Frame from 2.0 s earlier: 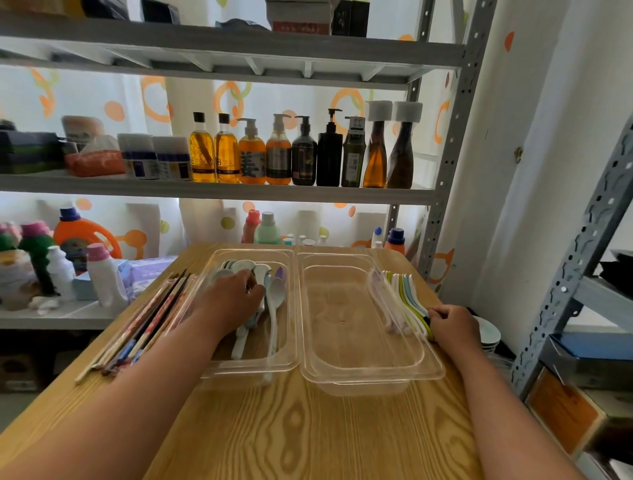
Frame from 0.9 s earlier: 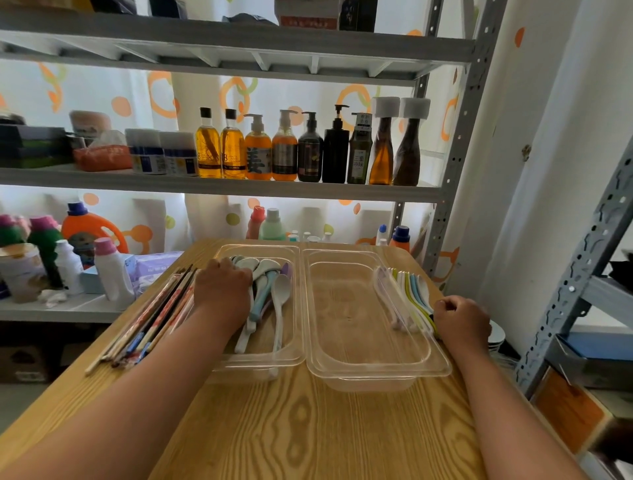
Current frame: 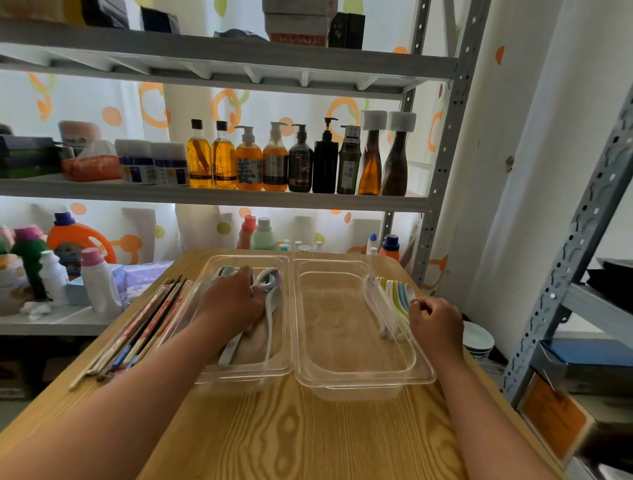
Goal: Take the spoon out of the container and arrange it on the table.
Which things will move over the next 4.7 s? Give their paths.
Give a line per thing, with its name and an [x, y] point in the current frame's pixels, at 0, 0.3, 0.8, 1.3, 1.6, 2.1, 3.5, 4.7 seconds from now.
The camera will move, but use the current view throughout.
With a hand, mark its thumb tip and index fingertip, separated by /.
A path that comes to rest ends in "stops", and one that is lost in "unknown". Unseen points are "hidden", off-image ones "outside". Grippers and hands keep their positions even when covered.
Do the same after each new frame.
light blue plastic spoon: [267, 283] [280, 256] [355, 279] [425, 275] [422, 301] [412, 306] [417, 304] [417, 304]
purple plastic spoon: [277, 280] [277, 280] [277, 280] [277, 280] [277, 280] [277, 280] [277, 280] [255, 255]
left hand: [262, 280]/[254, 280] [282, 266]/[275, 240] [351, 329]/[373, 314] [303, 267]/[301, 255] [272, 277]/[267, 276] [265, 292]/[257, 292] [254, 303]/[247, 297] [238, 254]/[237, 277]
right hand: [417, 300]/[413, 306] [391, 276]/[387, 278] [346, 283]/[343, 282] [424, 281]/[428, 280] [429, 305]/[428, 306] [425, 309]/[420, 306] [413, 297]/[408, 298] [404, 283]/[399, 286]

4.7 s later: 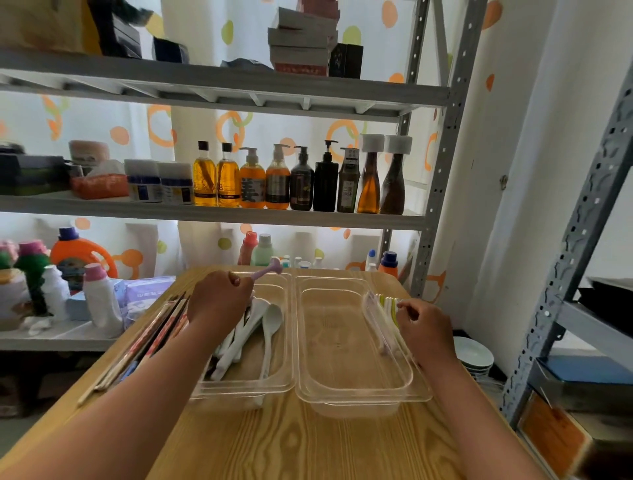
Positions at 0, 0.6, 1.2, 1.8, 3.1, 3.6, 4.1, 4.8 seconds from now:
purple plastic spoon: [259, 273] [346, 287] [416, 288] [422, 327] [419, 334] stops
left hand: [243, 272]/[242, 295] [328, 331]/[344, 311] [305, 287]/[305, 285] [284, 303]/[284, 304] [275, 304]/[273, 302] [251, 284]/[253, 288] [227, 344]/[221, 326] [222, 332]/[214, 320]
right hand: [403, 301]/[398, 304] [338, 291]/[335, 294] [427, 297]/[421, 293] [427, 344]/[423, 344] [430, 324]/[425, 335] [393, 294]/[387, 292] [280, 308]/[271, 303] [247, 341]/[232, 334]

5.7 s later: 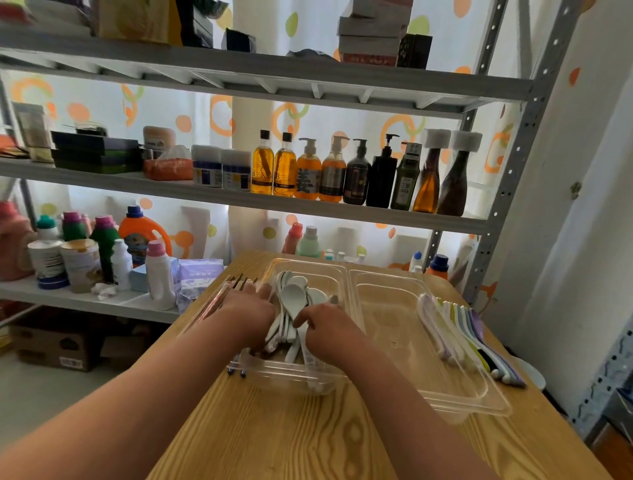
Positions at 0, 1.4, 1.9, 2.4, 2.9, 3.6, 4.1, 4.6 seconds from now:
long whitish plastic spoon: hidden hidden hidden hidden [279, 316] [316, 280] [339, 281] [402, 317]
left hand: [257, 342]/[266, 309] [257, 347]/[264, 324] [255, 349]/[262, 321] [256, 344]/[260, 316] [264, 342]/[264, 309] [307, 274]/[307, 305] [355, 283]/[355, 298] [416, 328]/[409, 328]
right hand: [311, 328]/[291, 318] [296, 343]/[284, 322] [293, 348]/[269, 321] [274, 344]/[271, 334] [296, 323]/[278, 309] [331, 277]/[325, 267] [368, 281]/[364, 270] [397, 298]/[394, 292]

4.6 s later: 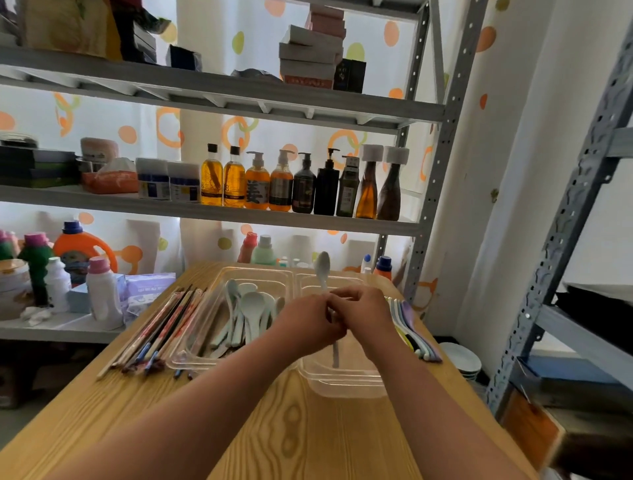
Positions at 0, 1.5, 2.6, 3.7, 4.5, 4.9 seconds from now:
long whitish plastic spoon: [329, 309] [405, 402] [412, 404] [412, 396] stops
long whitish plastic spoon: hidden hidden hidden [258, 316] [256, 311] [281, 309]
left hand: [343, 318]/[338, 319] [318, 324]/[299, 308] [315, 325]/[297, 313] [267, 312]/[256, 315] [269, 297]/[259, 304] [299, 285]/[294, 294]
right hand: [328, 294]/[326, 289] [394, 374]/[395, 384] [393, 378]/[393, 374] [301, 305]/[287, 298] [277, 304]/[272, 294] [290, 300]/[290, 284]

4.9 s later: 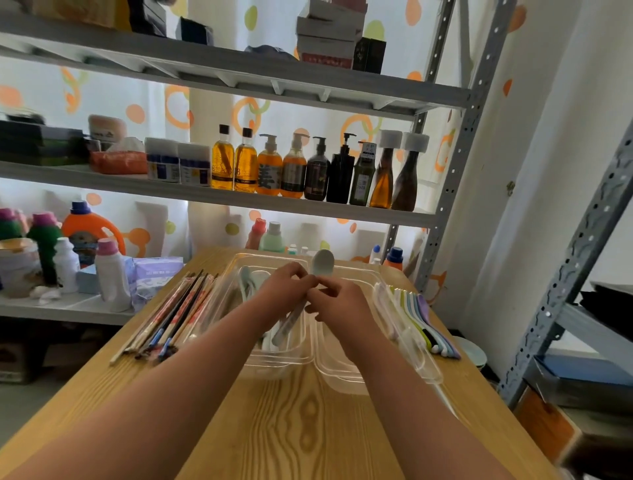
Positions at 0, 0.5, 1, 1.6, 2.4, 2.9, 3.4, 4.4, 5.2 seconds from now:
long whitish plastic spoon: [302, 300] [369, 311] [459, 350] [458, 409] [442, 406] [439, 400] stops
long whitish plastic spoon: hidden hidden hidden hidden hidden hidden hidden [251, 292] [334, 274]
left hand: [317, 274]/[312, 284] [354, 273]/[357, 299] [326, 301]/[310, 288] [325, 305]/[309, 302] [326, 305]/[310, 302] [314, 283]/[302, 293] [266, 306]/[254, 307] [258, 299]/[246, 306] [328, 285]/[321, 272]
right hand: [309, 290]/[309, 273] [361, 293]/[356, 295] [448, 338]/[443, 331] [428, 368]/[421, 365] [420, 364]/[413, 365] [412, 311]/[404, 304] [309, 299]/[302, 297] [300, 304]/[291, 302] [337, 274]/[343, 264]

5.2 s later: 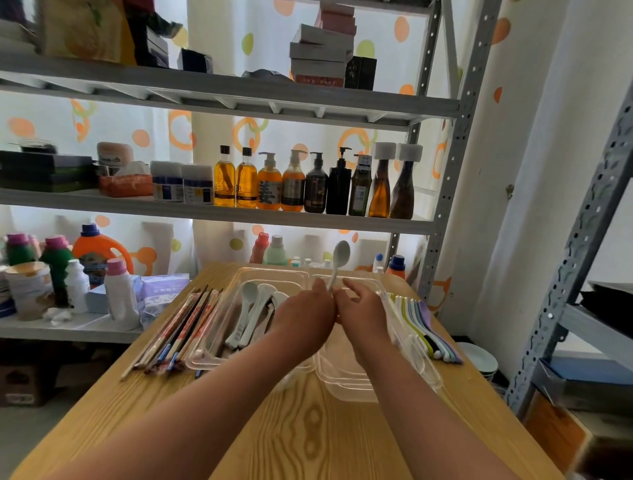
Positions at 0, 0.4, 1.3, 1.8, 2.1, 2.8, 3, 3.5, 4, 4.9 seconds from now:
long whitish plastic spoon: [331, 284] [390, 311] [457, 412] [449, 411] [449, 411] [445, 401] stops
pale green plastic spoon: [242, 315] [242, 315] [242, 315] [242, 315] [242, 315] [242, 315] [242, 315] [242, 315] [248, 298] [270, 273]
left hand: [327, 295]/[320, 283] [380, 327]/[370, 315] [330, 315]/[306, 298] [328, 313]/[307, 303] [328, 314]/[307, 303] [319, 298]/[304, 295] [289, 292]/[276, 288] [248, 325]/[241, 312] [252, 325]/[245, 318] [266, 284]/[268, 261]
right hand: [335, 284]/[341, 274] [389, 293]/[396, 284] [428, 370]/[427, 359] [424, 369]/[422, 360] [433, 365]/[428, 356] [404, 312]/[393, 304] [357, 305]/[348, 295] [282, 310]/[272, 307] [280, 314]/[270, 312] [300, 297]/[298, 282]

